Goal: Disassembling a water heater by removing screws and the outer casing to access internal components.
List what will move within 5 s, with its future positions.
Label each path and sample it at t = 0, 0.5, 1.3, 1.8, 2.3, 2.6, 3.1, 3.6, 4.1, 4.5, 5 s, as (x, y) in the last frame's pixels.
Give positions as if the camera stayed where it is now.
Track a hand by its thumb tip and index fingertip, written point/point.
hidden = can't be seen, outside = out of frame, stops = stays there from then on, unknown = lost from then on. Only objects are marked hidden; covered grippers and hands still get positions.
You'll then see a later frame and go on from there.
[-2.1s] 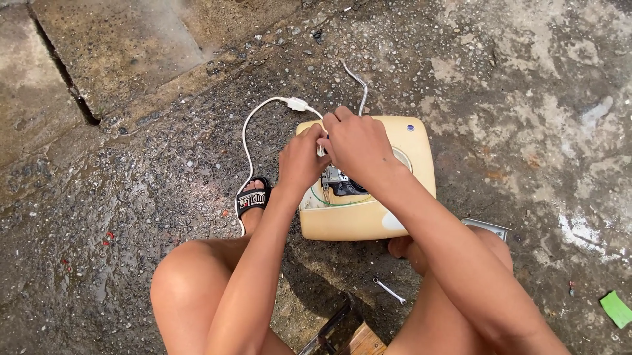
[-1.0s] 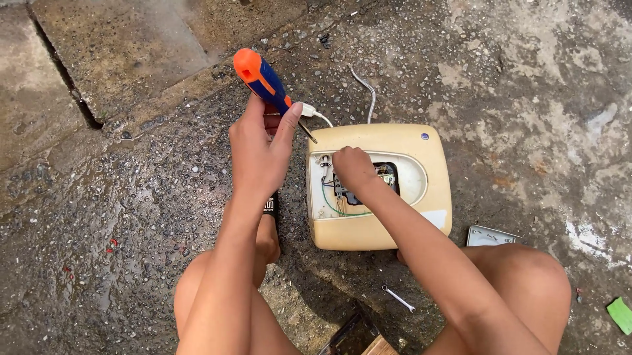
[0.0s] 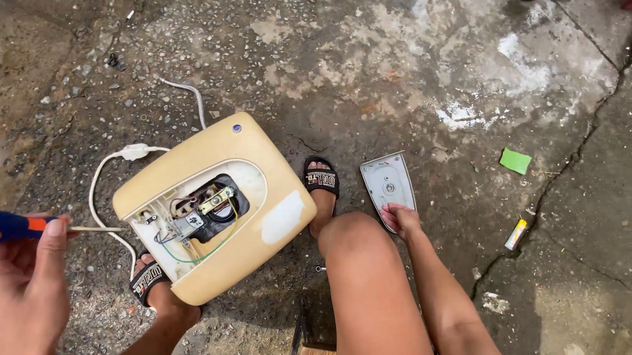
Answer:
orange and blue screwdriver: (39, 228) (57, 208) (104, 209) (113, 206) (90, 214) (87, 214) (107, 212) (114, 213) (117, 215) (115, 212) (110, 219)
left hand: (60, 226)/(46, 221) (82, 210)/(65, 210) (114, 217)/(106, 208) (123, 212)/(118, 205) (100, 216)/(103, 205) (98, 217)/(102, 205) (136, 221)/(130, 207) (148, 215)/(129, 211) (143, 211)/(120, 213) (140, 207)/(122, 213) (144, 213)/(121, 210)
right hand: (392, 207)/(389, 205) (385, 200)/(382, 195) (111, 207)/(80, 195) (105, 206)/(80, 197) (112, 213)/(87, 204) (117, 211)/(94, 202) (88, 230)/(89, 196) (112, 220)/(101, 217) (104, 214)/(117, 200) (94, 212)/(119, 193) (108, 215)/(100, 212)

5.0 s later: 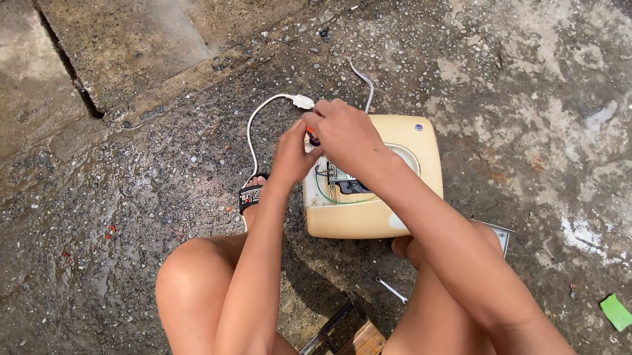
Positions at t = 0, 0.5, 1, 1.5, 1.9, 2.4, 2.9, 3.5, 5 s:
orange and blue screwdriver: (312, 136) (316, 131) (308, 133) (313, 134) (311, 134) (310, 131) (291, 115) (235, 93) (237, 85)
left hand: (328, 146)/(316, 135) (320, 143)/(310, 136) (316, 144)/(310, 140) (325, 148)/(313, 132) (320, 147)/(315, 140) (318, 142)/(308, 133) (307, 117)/(298, 122) (255, 87)/(257, 96) (259, 77)/(262, 87)
right hand: (318, 133)/(318, 127) (311, 142)/(316, 112) (315, 135)/(304, 122) (314, 135)/(308, 124) (321, 135)/(300, 124) (318, 135)/(302, 117) (350, 140)/(343, 125) (318, 160)/(317, 159) (319, 146)/(322, 146)

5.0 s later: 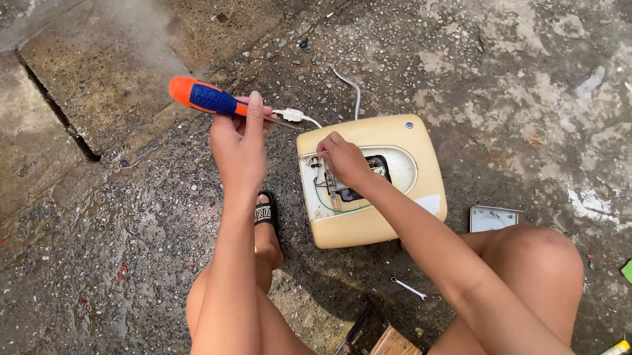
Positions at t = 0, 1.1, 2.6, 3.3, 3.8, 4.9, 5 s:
orange and blue screwdriver: (233, 106) (304, 125) (321, 138) (331, 147) (334, 145) (332, 151) (334, 153)
left hand: (254, 96)/(257, 105) (318, 123)/(311, 125) (326, 157)/(323, 142) (311, 173)/(313, 163) (315, 161)/(313, 164) (314, 163)/(312, 169) (313, 163)/(312, 169)
right hand: (320, 153)/(323, 153) (485, 230)/(482, 225) (315, 141)/(324, 134) (327, 148)/(327, 140) (324, 144)/(348, 141) (335, 156)/(343, 141) (340, 156)/(344, 144)

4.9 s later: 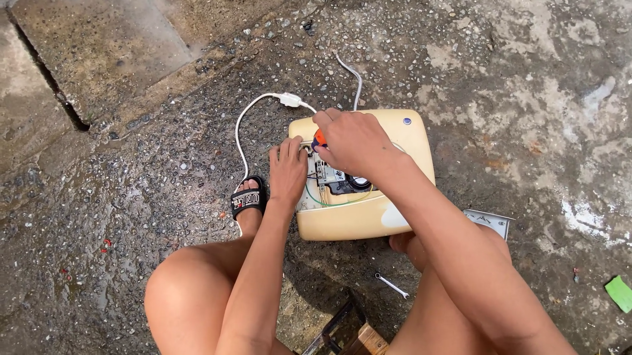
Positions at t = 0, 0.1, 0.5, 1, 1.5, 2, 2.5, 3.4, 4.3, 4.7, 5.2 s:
left hand: (303, 152)/(301, 158) (302, 152)/(300, 158) (303, 152)/(302, 157) (305, 153)/(304, 155) (305, 153)/(305, 155) (305, 153)/(305, 155) (304, 153)/(305, 155) (305, 154)/(306, 154) (304, 153)/(304, 154) (304, 153)/(305, 153) (315, 157)/(310, 150)
right hand: (321, 147)/(330, 132) (326, 146)/(332, 134) (327, 154)/(336, 130) (316, 131)/(337, 128) (325, 153)/(320, 129) (323, 136)/(334, 130) (315, 139)/(338, 126) (327, 140)/(327, 122) (324, 144)/(324, 128) (330, 152)/(322, 132) (341, 146)/(333, 130)

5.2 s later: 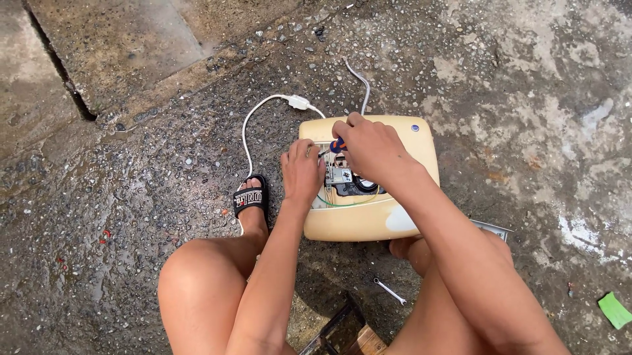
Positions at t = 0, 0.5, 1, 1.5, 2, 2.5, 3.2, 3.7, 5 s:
orange and blue screwdriver: (337, 145) (343, 140) (380, 148) (466, 141) (471, 173) (505, 252) (502, 273) (505, 140) (416, 162)
small black cable clamp: hidden hidden hidden (349, 133) (387, 150) (429, 199) (470, 247) stops
left hand: (321, 161)/(317, 153) (315, 155)/(311, 153) (314, 151)/(309, 153) (364, 133)/(369, 130) (424, 151)/(413, 146) (375, 154)/(374, 152) (274, 178)/(268, 164) (284, 167)/(277, 156) (308, 183)/(300, 194)
right hand: (350, 151)/(343, 135) (350, 149)/(351, 129) (387, 157)/(390, 141) (472, 123)/(476, 113) (435, 171)/(437, 162) (498, 226)/(498, 228) (489, 259)/(490, 269) (544, 113)/(537, 105) (407, 134)/(407, 134)

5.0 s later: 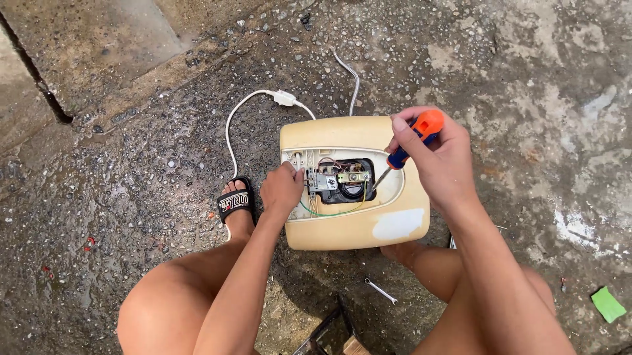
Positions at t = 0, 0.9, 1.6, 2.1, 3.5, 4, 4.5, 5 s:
orange and blue screwdriver: (406, 151) (400, 124) (410, 180) (403, 179) (388, 130) (394, 127) (353, 150) (349, 149)
beige water heater: (355, 183) (361, 171) (357, 174) (352, 173) (357, 179) (360, 178) (358, 182) (358, 182)
white power cord with inline breaker: (283, 98) (283, 98) (279, 69) (270, 74) (275, 89) stops
grey metal thermostat with wires: (324, 182) (324, 182) (324, 182) (324, 182) (319, 178) (328, 177) (332, 170) (333, 169)
left hand: (300, 172)/(292, 183) (293, 125)/(290, 129) (303, 136)/(303, 141) (296, 128)/(300, 135) (307, 177)/(303, 172) (318, 182)/(308, 180) (321, 175)/(314, 165) (322, 174)/(316, 162)
right hand: (395, 121)/(396, 122) (346, 142)/(356, 114) (359, 195)/(363, 148) (361, 192)/(356, 146) (354, 155)/(354, 114) (365, 137)/(361, 107) (342, 155)/(348, 147) (342, 149)/(346, 147)

